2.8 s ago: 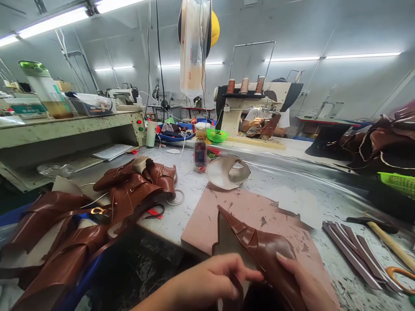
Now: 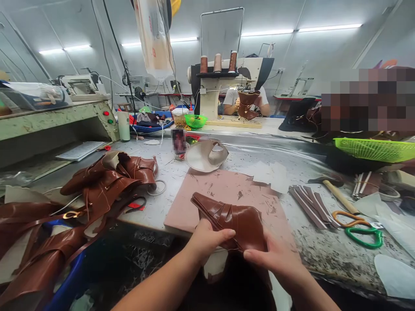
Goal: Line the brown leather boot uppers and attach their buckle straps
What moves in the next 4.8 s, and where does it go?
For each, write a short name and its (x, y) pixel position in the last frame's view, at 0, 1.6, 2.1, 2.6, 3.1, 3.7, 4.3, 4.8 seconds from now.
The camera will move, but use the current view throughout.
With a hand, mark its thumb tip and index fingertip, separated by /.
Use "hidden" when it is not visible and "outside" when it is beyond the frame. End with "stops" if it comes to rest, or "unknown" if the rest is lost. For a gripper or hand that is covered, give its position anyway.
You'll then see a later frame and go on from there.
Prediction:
brown leather boot upper: (237, 232) (263, 188) stops
right hand: (244, 246)/(234, 219) outside outside outside outside unknown

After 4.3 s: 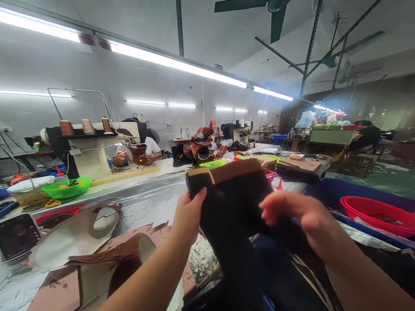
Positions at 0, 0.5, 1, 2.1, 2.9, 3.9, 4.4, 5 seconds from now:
brown leather boot upper: (117, 268) (117, 268) (117, 268) (117, 268) (117, 268) (113, 282) (111, 288) (74, 278)
black boot lining with tan edge: (233, 216) (208, 213) (201, 216) (194, 266) (147, 275) (157, 265) hidden hidden
left hand: (209, 189)/(211, 186) (177, 190)/(175, 184) (170, 188)/(169, 183) (190, 220)/(192, 215) (192, 286)/(189, 242) unknown
right hand: (291, 221)/(261, 214) (232, 244)/(227, 233) (231, 268)/(221, 279) (205, 244)/(208, 209) (186, 256)/(181, 240) (154, 267)/(152, 268) (125, 263)/(129, 260) (122, 283)/(102, 290)

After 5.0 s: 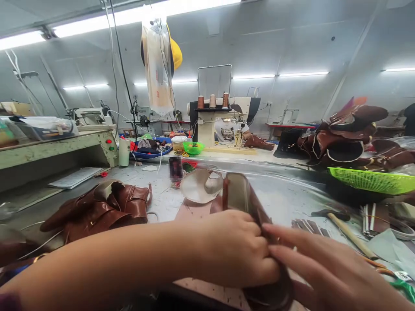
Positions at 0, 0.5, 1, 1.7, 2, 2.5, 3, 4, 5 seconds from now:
brown leather boot upper: (253, 229) (239, 271) (233, 275) (239, 275) (242, 288) (251, 286) (254, 294) (249, 285) (252, 293)
black boot lining with tan edge: hidden (238, 262) (237, 261) (240, 259) (246, 256) (251, 261) (251, 250) (246, 232) (249, 245)
left hand: (271, 268)/(261, 267) (228, 271)/(228, 268) (226, 262)/(228, 247) (237, 282)/(229, 256) (238, 291)/(243, 277) (234, 267)/(235, 269) (237, 273)/(245, 265) (239, 261)/(239, 249) (240, 282)/(245, 280)
right hand: (292, 268)/(272, 258) outside outside (276, 308)/outside outside (286, 307)/outside (277, 283)/(282, 299) (260, 251)/(272, 262) (268, 265)/(281, 279)

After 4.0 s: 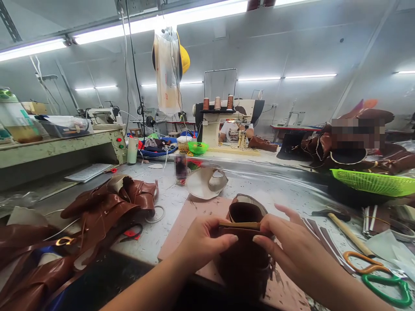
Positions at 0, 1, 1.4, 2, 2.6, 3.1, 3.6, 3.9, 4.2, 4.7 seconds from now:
brown leather boot upper: (246, 257) (248, 261) (245, 265) (243, 262) (256, 265) (258, 271) (255, 274) (254, 266) (256, 263) (258, 255)
black boot lining with tan edge: (245, 218) (247, 226) (241, 228) (241, 222) (252, 225) (264, 229) (256, 238) (260, 228) (264, 232) (261, 236)
left hand: (238, 239)/(239, 232) (238, 253)/(243, 253) (233, 259)/(234, 263) (227, 251)/(229, 256) (237, 254)/(234, 254) (252, 265)/(241, 255) (226, 274)/(241, 262) (250, 264)/(241, 249) (247, 265)/(259, 253) (241, 262)/(241, 266)
right hand: (257, 232)/(266, 241) (263, 243)/(273, 254) (259, 246)/(267, 257) (258, 241)/(270, 251) (273, 252)/(289, 257) (274, 263)/(276, 270) (275, 259)/(287, 269) (278, 253)/(283, 264) (278, 246)/(281, 261) unknown

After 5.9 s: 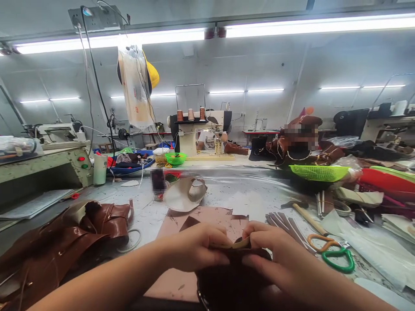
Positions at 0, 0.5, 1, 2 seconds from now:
brown leather boot upper: (230, 278) (224, 259) (223, 269) (219, 282)
black boot lining with tan edge: (237, 244) (223, 222) (216, 245) (215, 248)
left hand: (226, 265)/(229, 268) (218, 235)/(216, 243) (209, 269)/(205, 280) (212, 272)/(218, 272)
right hand: (248, 258)/(249, 268) (239, 276)/(235, 275) (241, 288)/(238, 292) (227, 254)/(223, 243)

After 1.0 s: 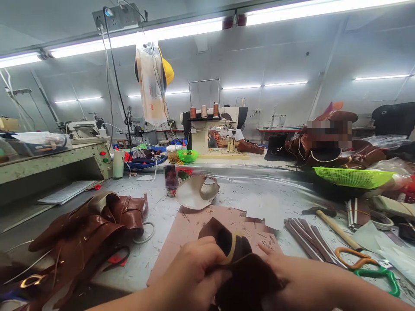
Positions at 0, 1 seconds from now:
brown leather boot upper: (240, 272) (237, 286)
left hand: (226, 271)/(222, 282) (229, 274)/(236, 275)
right hand: (259, 294)/(255, 298) (244, 256)/(241, 245)

